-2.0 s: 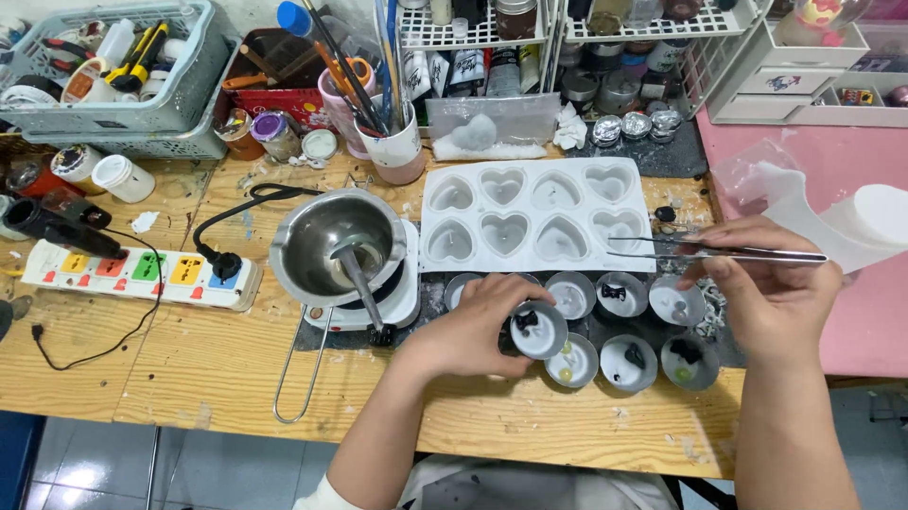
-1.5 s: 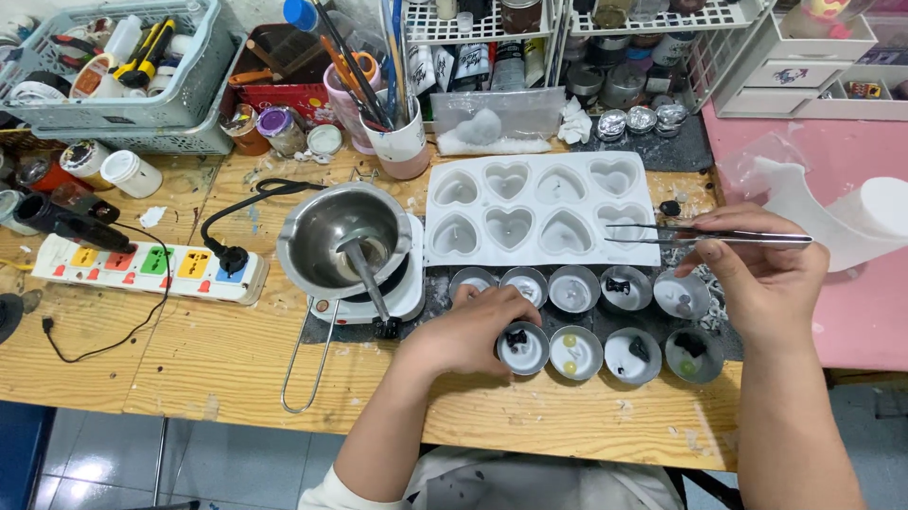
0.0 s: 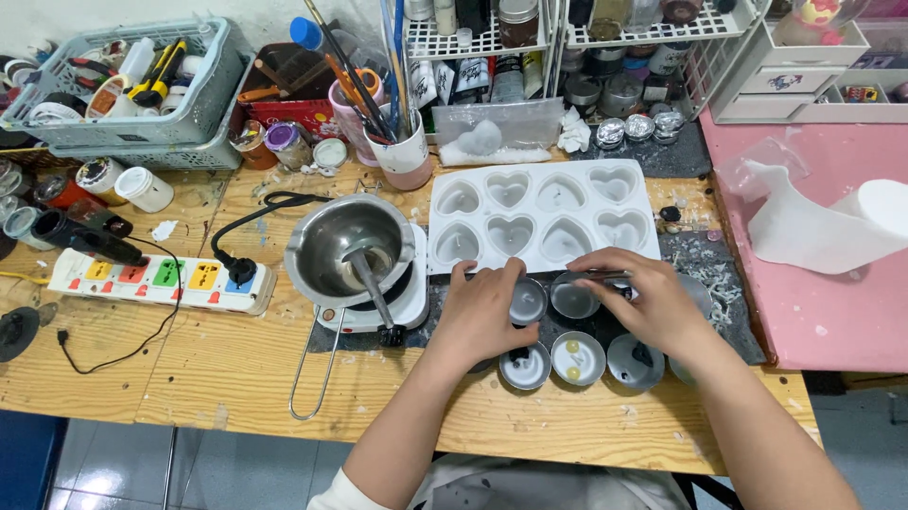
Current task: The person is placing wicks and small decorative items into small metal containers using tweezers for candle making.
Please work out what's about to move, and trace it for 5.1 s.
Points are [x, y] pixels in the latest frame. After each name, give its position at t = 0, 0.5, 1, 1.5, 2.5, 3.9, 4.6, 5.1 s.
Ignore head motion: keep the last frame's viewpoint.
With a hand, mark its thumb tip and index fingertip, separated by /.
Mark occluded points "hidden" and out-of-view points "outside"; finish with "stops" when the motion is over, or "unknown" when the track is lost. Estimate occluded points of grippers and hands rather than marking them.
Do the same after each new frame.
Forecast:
metal tweezers: [599, 275] [577, 287] [656, 230] [740, 193] [718, 195] [675, 266] [666, 273] [668, 269]
small metal tin with wick: [526, 300] [525, 290] [532, 268] [561, 242] [565, 255] [559, 264] stops
left hand: [534, 332]/[520, 276] [536, 321]/[525, 262] [546, 298]/[527, 237] [569, 272]/[543, 198] [570, 291]/[554, 212] [565, 299]/[556, 220] stops
right hand: [585, 287]/[577, 267] [565, 302]/[558, 287] [642, 243]/[641, 229] [734, 189]/[750, 177] [708, 194]/[718, 192] [666, 275]/[674, 259] [655, 281]/[662, 272] [658, 280]/[668, 269]

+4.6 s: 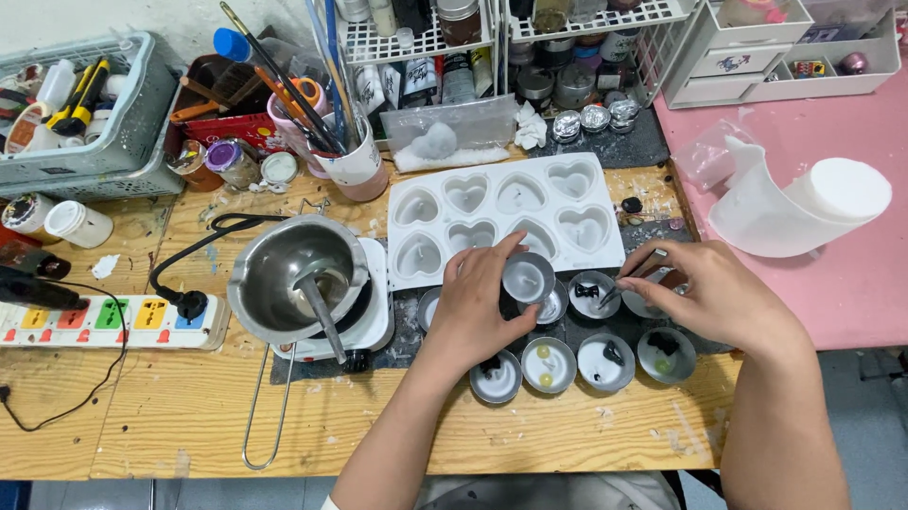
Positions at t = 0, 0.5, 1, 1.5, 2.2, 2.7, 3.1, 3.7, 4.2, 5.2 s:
metal tweezers: [634, 276] [636, 273] [705, 188] [690, 177] [702, 169] [688, 174] [655, 143] [650, 153] [639, 163] [583, 251]
right hand: [624, 286]/[630, 275] [627, 285]/[636, 272] [695, 191]/[708, 182] [685, 184]/[695, 175] [696, 169]/[699, 167] [686, 170]/[698, 172] [650, 144]/[667, 141] [632, 175]/[643, 161] [628, 189]/[644, 170] [571, 276]/[563, 255]

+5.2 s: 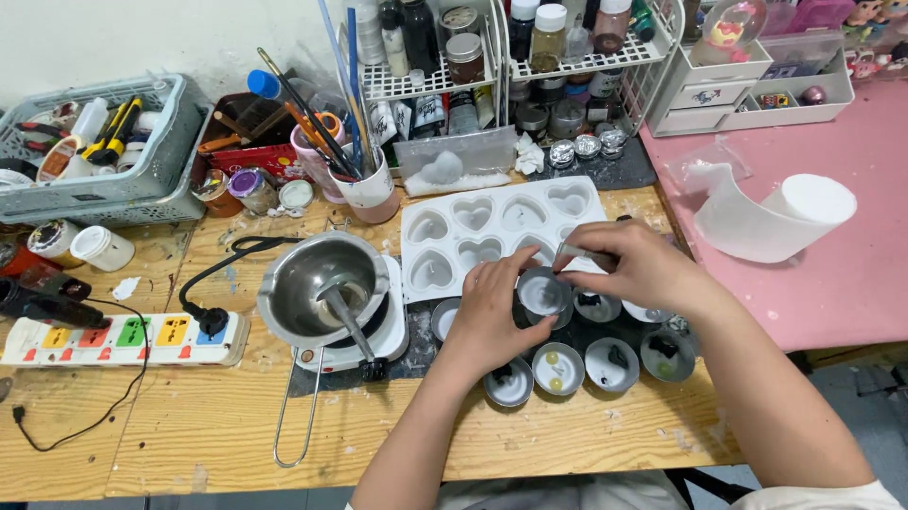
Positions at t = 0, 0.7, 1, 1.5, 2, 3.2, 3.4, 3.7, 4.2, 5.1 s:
metal tweezers: [585, 255] [628, 176] [602, 176] [609, 232] [565, 293] [672, 188] [654, 178] [641, 198] [647, 203] [571, 272]
small black charm: [622, 220] [622, 220] [622, 220] [622, 220] [622, 220] [622, 220] [622, 220] [622, 222] [597, 216] [536, 266]
small dark bead: hidden [540, 291] [538, 289] [538, 293] hidden [539, 292] [538, 292] [537, 292] [528, 289] [517, 284]
small dark bead: hidden hidden hidden hidden hidden [546, 300] [545, 301] [543, 301] [535, 297] [527, 292]
left hand: [552, 324]/[535, 248] [553, 326]/[539, 244] [551, 322]/[534, 243] [550, 332]/[544, 246] [551, 336]/[544, 248] [556, 324]/[541, 247] [556, 323]/[540, 246] [554, 324]/[538, 246] [552, 320]/[531, 241] [547, 310]/[517, 242]
right hand: [574, 278]/[566, 259] [622, 196]/[625, 181] [594, 195]/[596, 180] [587, 251]/[587, 239] [565, 315]/[550, 299] [665, 179]/[671, 182] [647, 173]/[656, 178] [621, 225]/[644, 215] [611, 221]/[611, 211] [546, 275]/[547, 263]

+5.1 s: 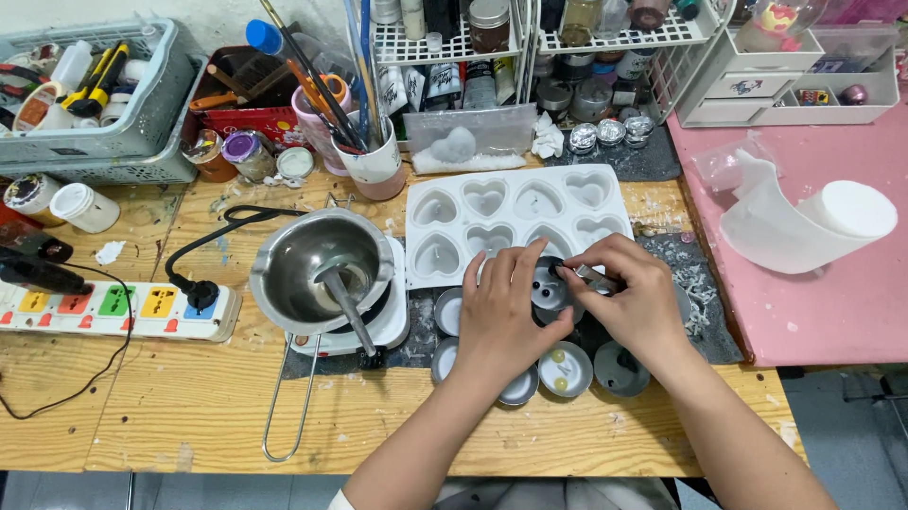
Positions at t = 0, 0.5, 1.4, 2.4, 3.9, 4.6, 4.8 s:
metal tweezers: [596, 276] [591, 280] [657, 264] [636, 276] [605, 271] [492, 363] [481, 368]
small metal tin with wick: [550, 286] [550, 287] [534, 289] [512, 308] stops
small metal tin with wick: [447, 361] [447, 361] [447, 361] [447, 361] [447, 361] [453, 384] [454, 387]
small black charm: [559, 268] [554, 271] [542, 286] [515, 301] stops
small dark bead: [546, 293] [546, 293] [528, 297] [509, 317] [509, 325] hidden hidden
left hand: [565, 314]/[540, 240] [566, 312]/[540, 239] [542, 326]/[534, 233] [516, 340]/[501, 275] [498, 285]/[503, 270] [478, 402]/[436, 351] [476, 408]/[436, 354]
right hand: [568, 277]/[570, 264] [565, 279]/[563, 262] [623, 246]/[606, 245] [611, 282]/[616, 273] [579, 289]/[593, 279] [485, 407]/[476, 349] [478, 411]/[474, 350]

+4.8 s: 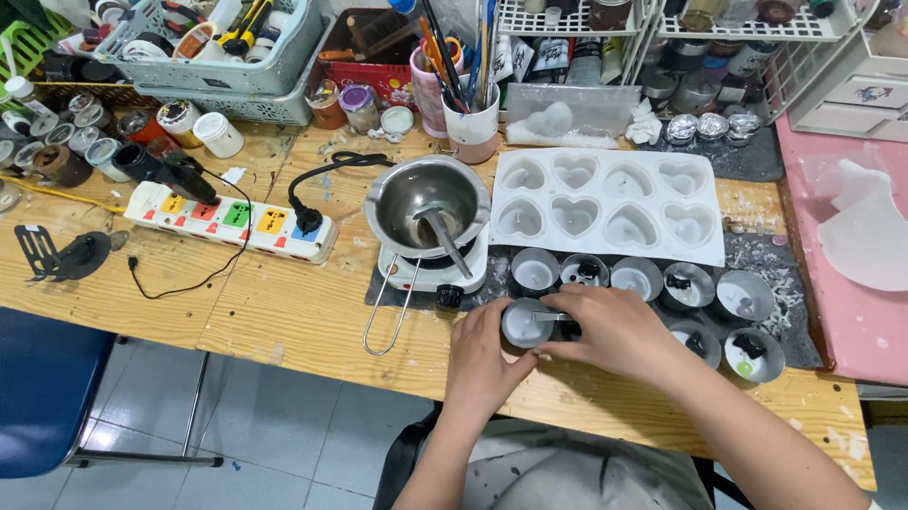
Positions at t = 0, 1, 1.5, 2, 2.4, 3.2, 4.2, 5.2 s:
metal tweezers: [550, 316] [860, 182] [795, 216] [809, 230] [701, 259] [725, 272] [740, 209] [751, 189]
small metal tin with wick: [526, 323] [659, 237] [656, 220] [663, 234] [670, 248] [672, 253] [653, 235] [620, 208]
white silicone heart mold: [604, 205] [604, 205] [604, 205] [604, 205] [604, 205] [604, 205] [604, 198] [621, 195]
small pink charm: hidden hidden hidden [719, 241] [674, 246] [673, 253] [651, 234] [620, 208]
left hand: [535, 356]/[507, 301] [662, 278]/[635, 210] [660, 252]/[645, 191] [661, 270]/[655, 204] [661, 288]/[670, 216] [664, 296]/[672, 224] [653, 270]/[646, 206] [630, 234]/[598, 182]
right hand: [542, 352]/[545, 300] [818, 200]/[830, 191] [779, 242]/[800, 237] [731, 255]/[737, 231] [684, 266]/[681, 236] [712, 283]/[682, 250] [728, 226]/[713, 216] [719, 197]/[722, 196]

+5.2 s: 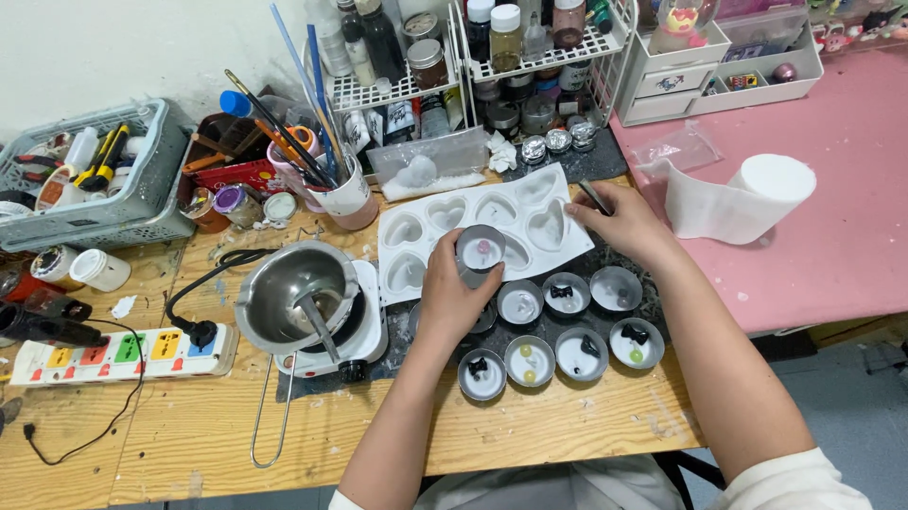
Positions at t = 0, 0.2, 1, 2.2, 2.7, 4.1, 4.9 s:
metal tweezers: [594, 197] [587, 190] [602, 199] [552, 179] [622, 166] [646, 232] [690, 201]
small metal tin with wick: [481, 249] [489, 252] [505, 258] [509, 263] [522, 270] stops
small metal tin with pale charms: [616, 289] [616, 289] [616, 289] [616, 289] [616, 289] [616, 289] [641, 225]
white silicone heart mold: [484, 234] [479, 233] [485, 234] [465, 233] [479, 228] stops
small pink charm: [484, 248] [492, 251] [507, 257] [514, 266] [527, 270] stops
left hand: [500, 269]/[458, 230] [507, 273]/[469, 230] [522, 284]/[489, 235] [524, 292]/[503, 241] [535, 300]/[520, 240] stops
right hand: [570, 212]/[577, 208] [565, 201]/[555, 201] [591, 214]/[579, 211] [554, 194]/[552, 175] [609, 193]/[609, 178] [630, 260]/[635, 247] [670, 220]/[659, 212]

